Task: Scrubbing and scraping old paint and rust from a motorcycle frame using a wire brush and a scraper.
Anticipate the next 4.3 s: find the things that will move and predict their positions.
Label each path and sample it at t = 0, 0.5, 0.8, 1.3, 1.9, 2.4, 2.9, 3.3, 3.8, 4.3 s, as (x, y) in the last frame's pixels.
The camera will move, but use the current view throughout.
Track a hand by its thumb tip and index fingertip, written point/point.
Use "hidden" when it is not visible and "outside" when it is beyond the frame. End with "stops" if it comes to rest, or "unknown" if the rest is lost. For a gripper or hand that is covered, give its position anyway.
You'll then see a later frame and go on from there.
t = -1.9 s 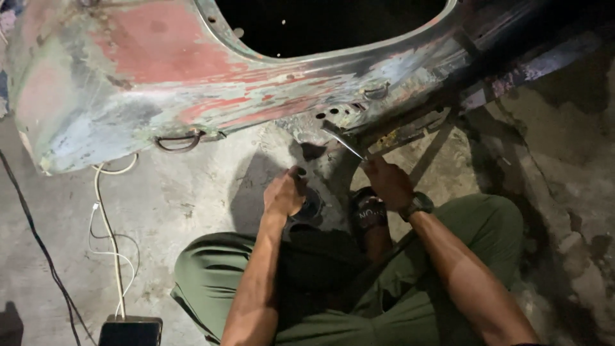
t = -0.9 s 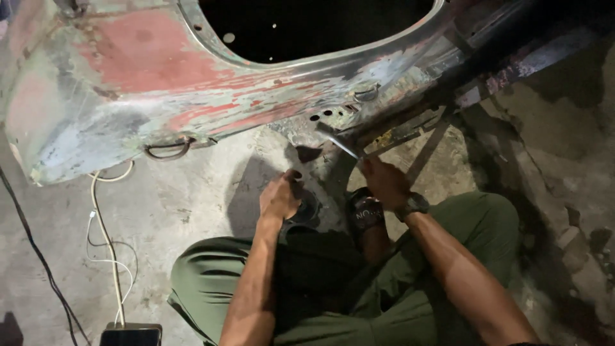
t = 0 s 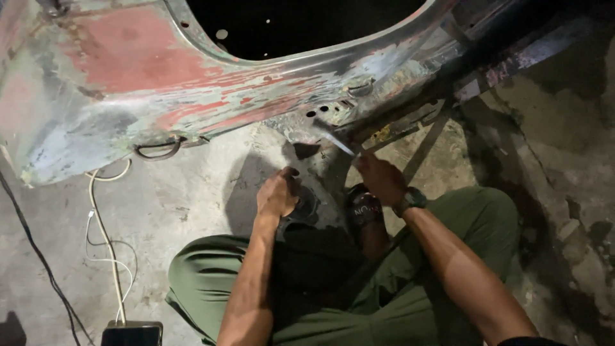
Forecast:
wire brush with red handle: (342, 145) (394, 134) (423, 128) (396, 134) (377, 149) (272, 194) (261, 199) (259, 192) (258, 190) (242, 179)
thin metal scraper rod: hidden hidden hidden hidden hidden (287, 214) (294, 229) (291, 229) (282, 225) (135, 202)
left hand: (299, 200)/(295, 176) (300, 205)/(292, 187) (287, 212)/(284, 210) (264, 263)/(267, 254) (272, 280)/(272, 256) (315, 236)/(314, 227) (309, 233)/(309, 227) (308, 233)/(308, 226) (294, 230)/(294, 225) (159, 201)/(164, 210)
right hand: (362, 157)/(365, 161) (399, 169)/(404, 164) (446, 128)/(450, 134) (421, 118)/(422, 111) (409, 142)/(398, 137) (297, 228)/(312, 216) (283, 236)/(300, 224) (286, 229)/(303, 221) (287, 217)/(302, 212) (260, 201)/(270, 209)

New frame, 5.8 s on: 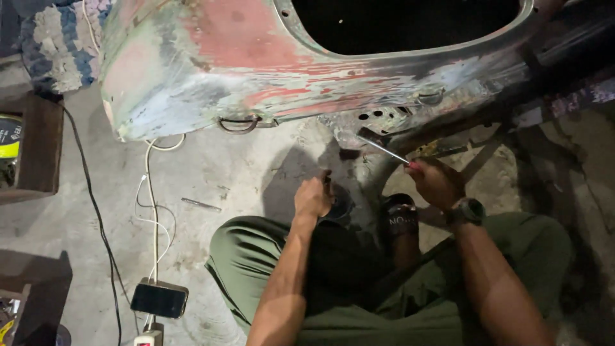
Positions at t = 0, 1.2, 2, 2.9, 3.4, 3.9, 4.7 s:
wire brush with red handle: (389, 154) (363, 164) hidden (356, 157) (342, 155) (352, 151) (379, 143)
left hand: (335, 189)/(326, 187) (220, 210)/(217, 222) (214, 147)/(217, 145) (326, 178)/(321, 181) (315, 189)/(316, 194) (314, 183)/(311, 184) (330, 149)/(331, 147)
right hand: (405, 169)/(413, 170) (382, 178)/(386, 177) (386, 180)/(386, 175) (378, 181)/(379, 177) (363, 180)/(365, 175) (375, 176)/(373, 164) (396, 166)/(400, 159)

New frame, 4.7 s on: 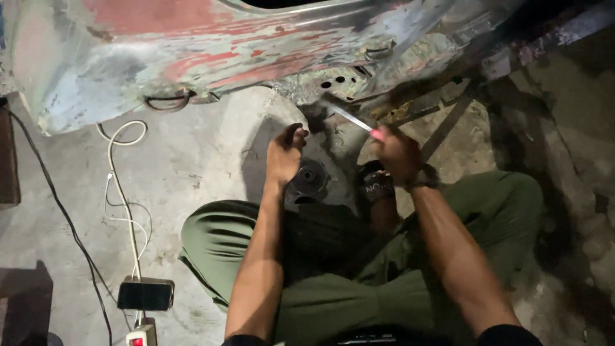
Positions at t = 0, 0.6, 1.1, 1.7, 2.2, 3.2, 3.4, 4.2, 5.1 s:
right hand: (374, 144)/(378, 136) (377, 130)/(381, 142) (373, 135)/(380, 149) (373, 135)/(382, 147) (372, 134)/(378, 149) (366, 137)/(377, 146) (366, 136)/(375, 147) (364, 138)/(378, 144) (369, 134)/(378, 145)

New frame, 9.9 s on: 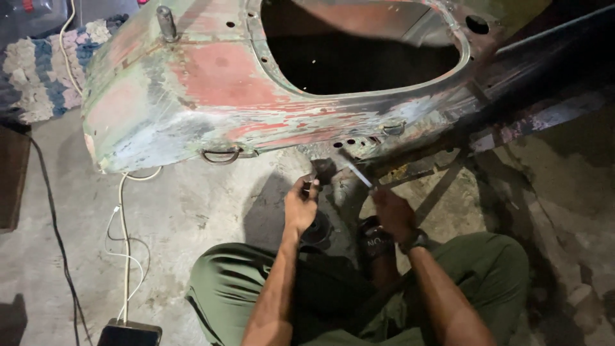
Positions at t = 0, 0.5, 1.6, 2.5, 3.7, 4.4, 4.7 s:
wire brush with red handle: (360, 175) (361, 175) (364, 173) (371, 168) stops
left hand: (313, 181)/(313, 179) (314, 180)/(313, 178) (314, 180)/(314, 177) (324, 182)/(305, 168) (333, 186)/(314, 165) stops
right hand: (374, 190)/(376, 195) (373, 188)/(375, 196) (376, 190)/(378, 197) (389, 183)/(395, 186) (382, 184)/(405, 185) (387, 180)/(410, 181) (385, 179)/(409, 181)

